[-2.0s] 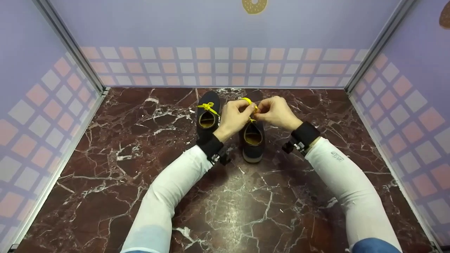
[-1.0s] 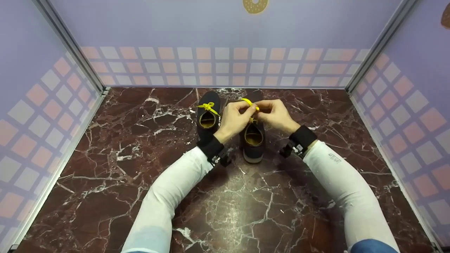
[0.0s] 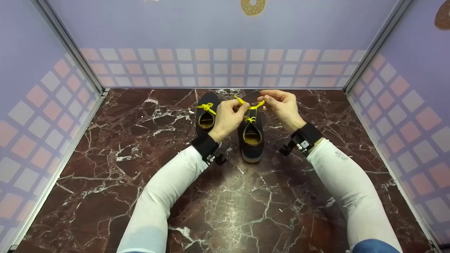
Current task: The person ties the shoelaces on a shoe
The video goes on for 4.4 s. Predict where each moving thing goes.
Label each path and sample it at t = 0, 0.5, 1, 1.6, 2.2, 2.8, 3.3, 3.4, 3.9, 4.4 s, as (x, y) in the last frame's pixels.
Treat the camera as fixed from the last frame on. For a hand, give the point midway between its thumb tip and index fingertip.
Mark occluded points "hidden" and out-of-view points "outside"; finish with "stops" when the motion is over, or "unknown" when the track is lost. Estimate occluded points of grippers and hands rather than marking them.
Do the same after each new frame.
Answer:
yellow shoelace: (252, 108) (252, 110) (252, 113) (251, 119) (251, 121) stops
left hand: (246, 104) (239, 105) (234, 106) (226, 110) (220, 117) (238, 113) (244, 120) (244, 121) (236, 126) (241, 125)
right hand: (260, 91) (265, 93) (272, 95) (280, 102) (283, 117) (271, 115) (258, 121) stops

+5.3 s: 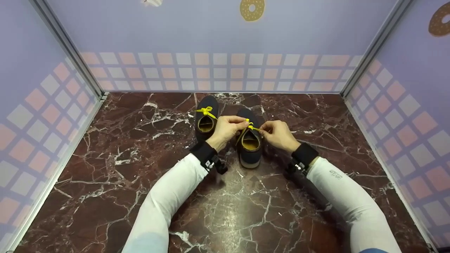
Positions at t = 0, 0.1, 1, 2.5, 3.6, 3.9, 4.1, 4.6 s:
right hand: (257, 129) (257, 129) (258, 127) (240, 106) (247, 118) stops

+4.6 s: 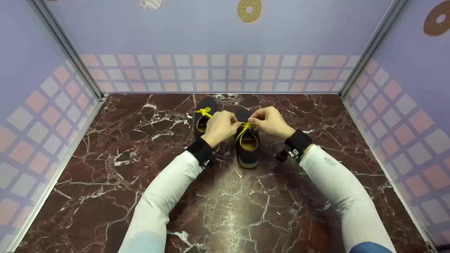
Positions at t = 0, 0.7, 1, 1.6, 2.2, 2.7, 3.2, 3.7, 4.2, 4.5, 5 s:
yellow shoelace: (246, 126) (249, 131) (254, 140) (252, 135) (251, 130) (248, 127) (249, 127) (247, 125) stops
left hand: (236, 122) (250, 132) (253, 134) (256, 138) (247, 120) stops

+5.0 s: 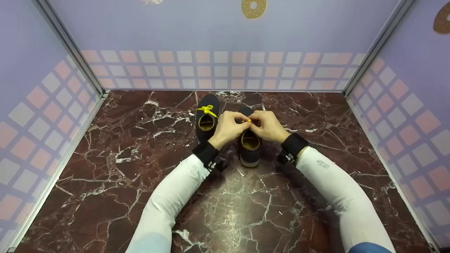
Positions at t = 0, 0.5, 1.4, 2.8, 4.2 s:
left hand: (247, 120) (248, 121) (247, 123) (243, 124) (232, 127)
right hand: (245, 120) (249, 126) (252, 121) (247, 123) (257, 128)

